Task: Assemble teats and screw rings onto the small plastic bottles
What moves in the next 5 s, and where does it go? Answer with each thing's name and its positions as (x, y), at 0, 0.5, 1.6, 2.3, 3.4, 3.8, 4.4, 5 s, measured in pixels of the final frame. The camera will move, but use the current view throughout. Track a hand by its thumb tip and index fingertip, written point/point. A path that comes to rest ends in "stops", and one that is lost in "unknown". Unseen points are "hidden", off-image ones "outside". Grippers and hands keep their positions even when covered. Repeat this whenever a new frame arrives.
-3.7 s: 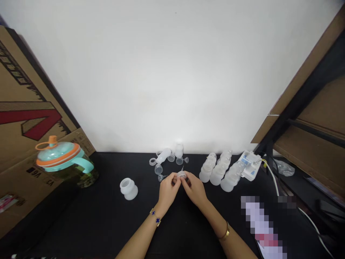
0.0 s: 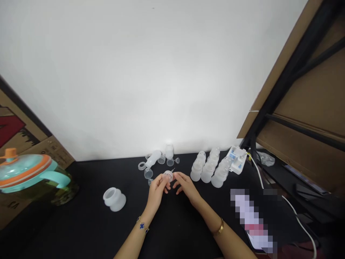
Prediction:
translucent screw ring with clear teat: (168, 176) (172, 179) (175, 182) stops
left hand: (169, 176)/(170, 181) (174, 180)/(174, 185) (175, 181)/(174, 178) (176, 182)/(174, 179) (177, 184)/(175, 178) (177, 183)/(175, 178) stops

